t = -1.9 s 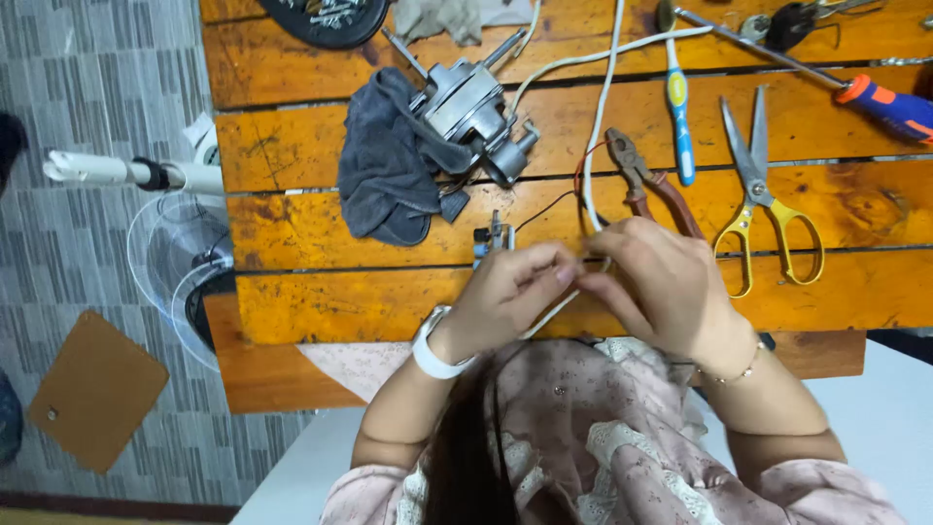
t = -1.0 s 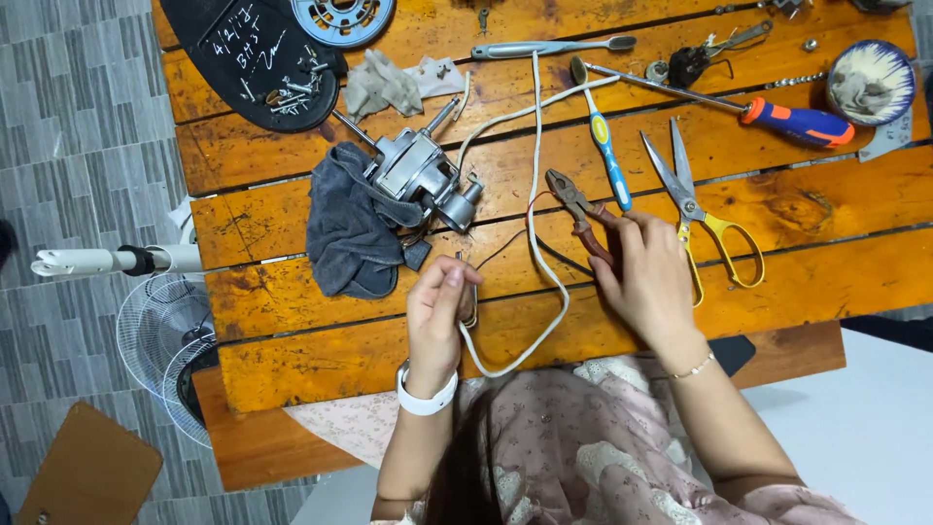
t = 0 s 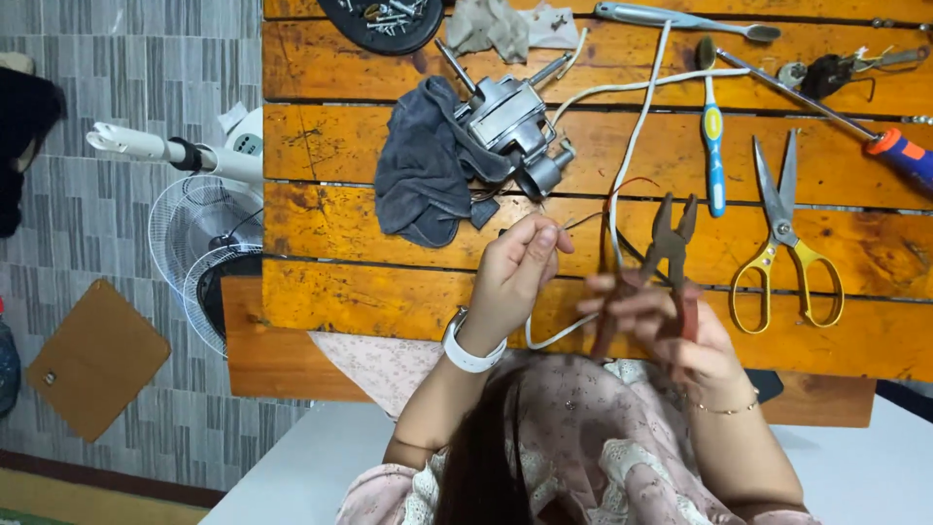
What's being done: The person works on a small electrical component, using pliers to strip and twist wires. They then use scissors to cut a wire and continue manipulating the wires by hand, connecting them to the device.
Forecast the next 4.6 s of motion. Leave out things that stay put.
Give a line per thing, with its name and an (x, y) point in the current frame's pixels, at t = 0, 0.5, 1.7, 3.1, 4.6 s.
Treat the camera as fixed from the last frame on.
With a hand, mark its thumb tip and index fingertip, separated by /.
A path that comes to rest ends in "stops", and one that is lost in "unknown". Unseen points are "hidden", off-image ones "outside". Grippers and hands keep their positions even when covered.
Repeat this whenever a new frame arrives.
red-handled pliers: (663, 262) (621, 276) outside (633, 277) (625, 280)
white power cord: (614, 241) (610, 230) (631, 240) (636, 224) (618, 227)
left hand: (546, 231)/(571, 247) (574, 234)/(590, 249) (547, 239)/(560, 247) (554, 247)/(577, 244) (583, 248)/(594, 252)
right hand: (656, 358)/(608, 310) (618, 319)/(617, 299) (895, 276)/(901, 262) (638, 318)/(617, 297) (610, 317)/(623, 255)

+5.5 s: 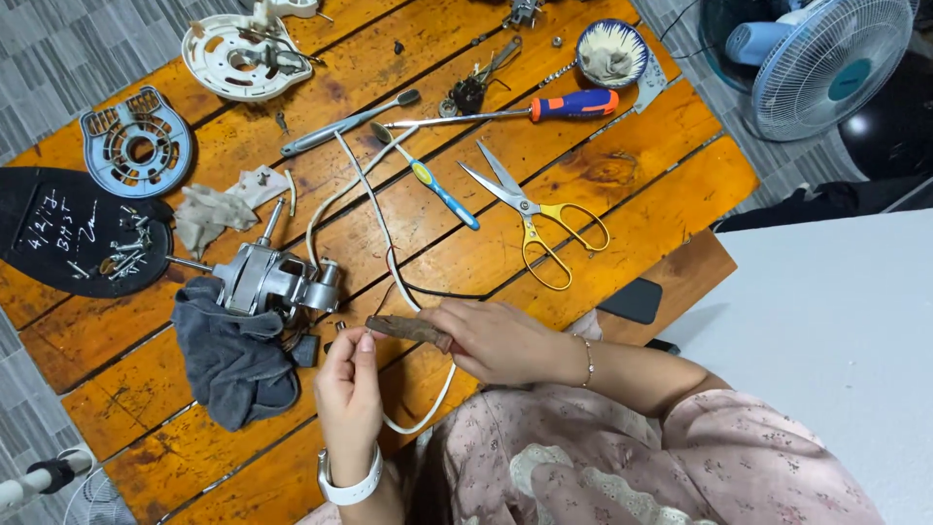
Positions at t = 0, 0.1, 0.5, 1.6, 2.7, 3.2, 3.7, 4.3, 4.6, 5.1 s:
red-handled pliers: (430, 334) (431, 334) (426, 328) (430, 347) hidden (469, 249) (417, 303) (418, 324) (409, 324) (404, 342)
white power cord: (399, 281) (398, 282) (386, 308) (432, 280) (426, 261) (369, 284) (320, 310) (331, 323) (326, 322) (352, 309)
switch assembly with blue buttons and wires: (334, 354) (334, 354) (334, 354) (413, 376) hidden hidden hidden (288, 362) (287, 363) (300, 355)
left hand: (365, 338)/(382, 337) (366, 338)/(385, 340) (371, 333)/(388, 331) (367, 359)/(392, 357) (364, 324)/(390, 321) (327, 310)/(353, 304) (291, 333)/(317, 321) (321, 345)/(342, 340) (320, 347)/(339, 342) (340, 342)/(349, 364)
right hand: (449, 351)/(420, 321) (451, 353)/(417, 320) (450, 358)/(418, 324) (442, 378)/(423, 356) unknown

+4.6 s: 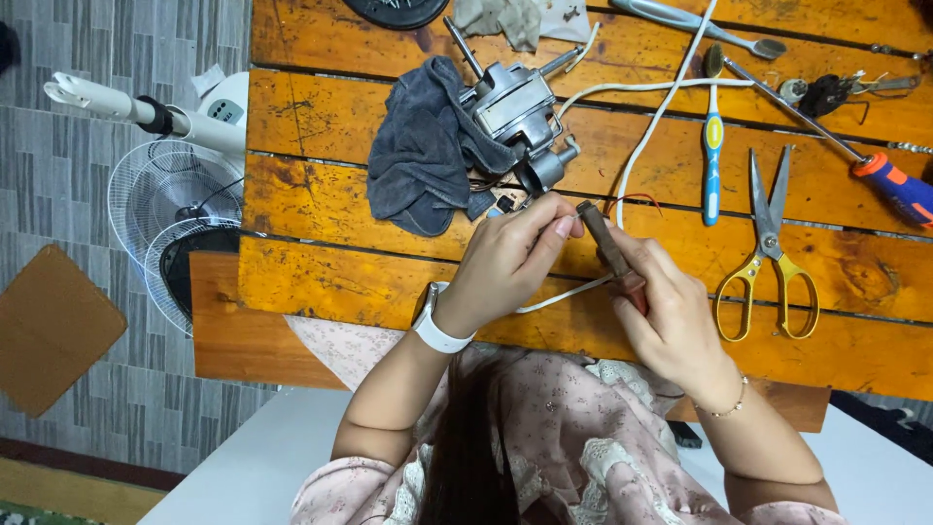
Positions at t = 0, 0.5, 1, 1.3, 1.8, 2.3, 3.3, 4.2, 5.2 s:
red-handled pliers: (615, 260) (610, 273) (650, 339) (646, 361) (671, 325) (699, 286) (641, 271) (715, 226) (688, 233)
white power cord: (620, 209) (633, 216) (606, 202) (607, 214) (577, 228) (597, 230) (639, 193) (602, 237) (602, 237)
switch assembly with blue buttons and wires: (501, 206) (514, 207) (477, 239) (508, 271) (480, 305) (514, 219) hidden (532, 238) (494, 232)
left hand: (570, 222)/(582, 230) (578, 231)/(567, 255) (564, 322)/(548, 333) (552, 350)/(527, 365) (475, 348)/(437, 353) (551, 256)/(550, 275) (607, 201)/(611, 176) (639, 79)/(623, 94) (479, 228)/(480, 198)
right hand: (618, 297)/(606, 229) (591, 306)/(584, 266) (674, 357)/(638, 312) (674, 374)/(633, 332) (865, 318)/(847, 269) (686, 323)/(657, 270) (618, 310)/(599, 259) (707, 264)/(714, 218) (762, 281)/(799, 256)

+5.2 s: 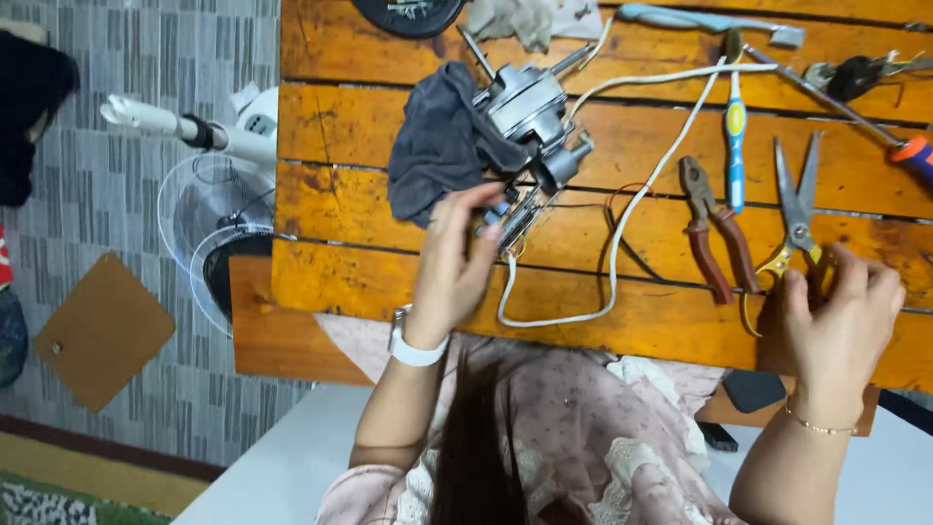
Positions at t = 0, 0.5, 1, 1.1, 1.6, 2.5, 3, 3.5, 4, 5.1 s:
yellow-handled scissors: (797, 233) (797, 233) (805, 235) (803, 236) (857, 263) (620, 278) (617, 281) (668, 275) (622, 267) (609, 280)
white power cord: (620, 230) (619, 229) (631, 219) (630, 218) (629, 222) (630, 218) (629, 221) (632, 218) (631, 214) (628, 223)
left hand: (497, 221)/(498, 192) (532, 214)/(553, 202) (561, 226)/(575, 216) (565, 232)/(577, 224) (570, 230)/(579, 223) (583, 252)/(595, 246) (582, 253)/(597, 250) (579, 244)/(588, 241) (527, 235)/(544, 229) (548, 238)/(555, 231)
right hand: (798, 272)/(839, 244) (770, 280)/(831, 271) (757, 293)/(843, 262) (754, 296)/(844, 263) (840, 302)/(826, 293) (592, 340)/(645, 299) (591, 346)/(637, 306) (665, 346)/(634, 289) (607, 320)/(629, 289) (596, 325)/(625, 308)

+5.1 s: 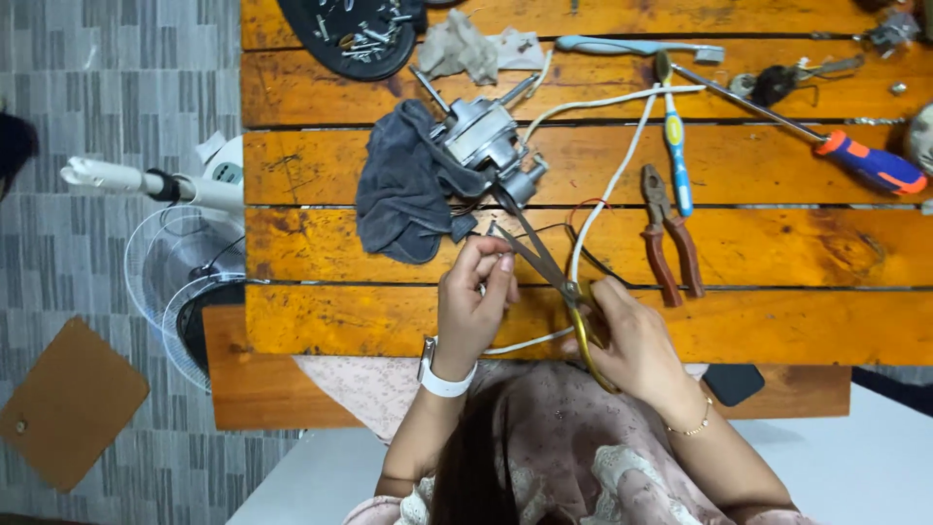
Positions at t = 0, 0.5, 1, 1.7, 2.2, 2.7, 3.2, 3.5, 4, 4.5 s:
white power cord: (582, 236) (600, 226) (590, 232) (570, 239) stops
left hand: (507, 258)/(513, 250) (518, 265)/(520, 269) (524, 265)/(527, 254) (519, 272)/(526, 267) (519, 274)/(519, 276) (517, 278)/(520, 275) (521, 283)/(514, 291) (522, 283)/(516, 287) (518, 284)/(524, 277) (521, 296)/(520, 289)
right hand: (565, 336)/(590, 317) (555, 341)/(589, 316) (565, 339)/(583, 307) (547, 355)/(577, 312) (546, 348)/(578, 322) (541, 367)/(578, 320) (554, 356)/(583, 325) (543, 366)/(583, 323) (565, 353)/(592, 317) (559, 361)/(591, 324)

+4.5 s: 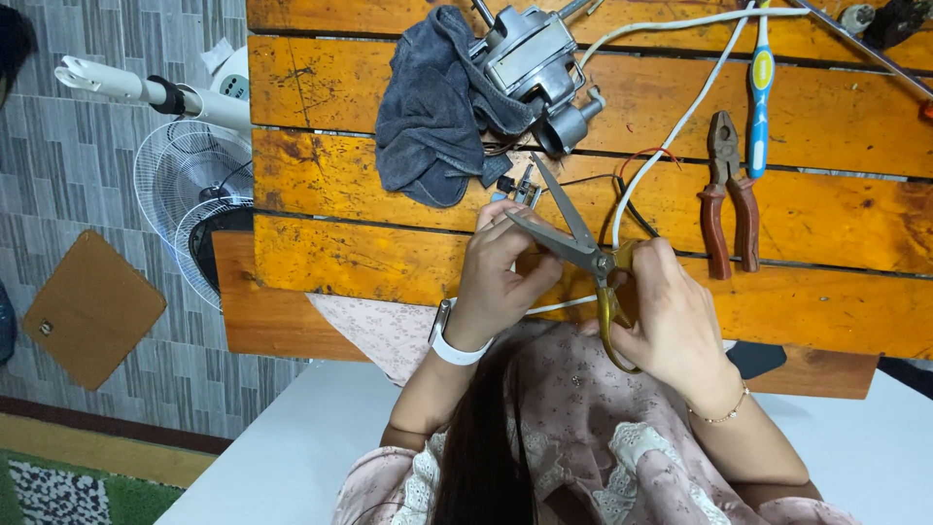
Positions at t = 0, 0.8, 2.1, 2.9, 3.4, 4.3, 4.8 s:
red-handled pliers: (727, 184) (727, 184) (727, 184) (727, 184) (727, 184) (730, 191) (752, 257)
yellow-handled scissors: (602, 264) (602, 268) (601, 268) (775, 215) (837, 211) (846, 208) (846, 208)
white power cord: (627, 194) (625, 196) (626, 197) (630, 209) (641, 204) (647, 196) (642, 202)
left hand: (562, 252)/(561, 244) (567, 259)/(557, 258) (569, 257)/(573, 249) (547, 237)/(549, 236) (555, 229)/(560, 233) (544, 220)/(555, 221) (540, 218)/(557, 232)
right hand: (589, 323)/(630, 288) (578, 329)/(628, 288) (572, 343)/(627, 286) (727, 273)/(783, 257) (811, 256)/(867, 264) (711, 231)/(736, 224) (686, 319)/(684, 277)

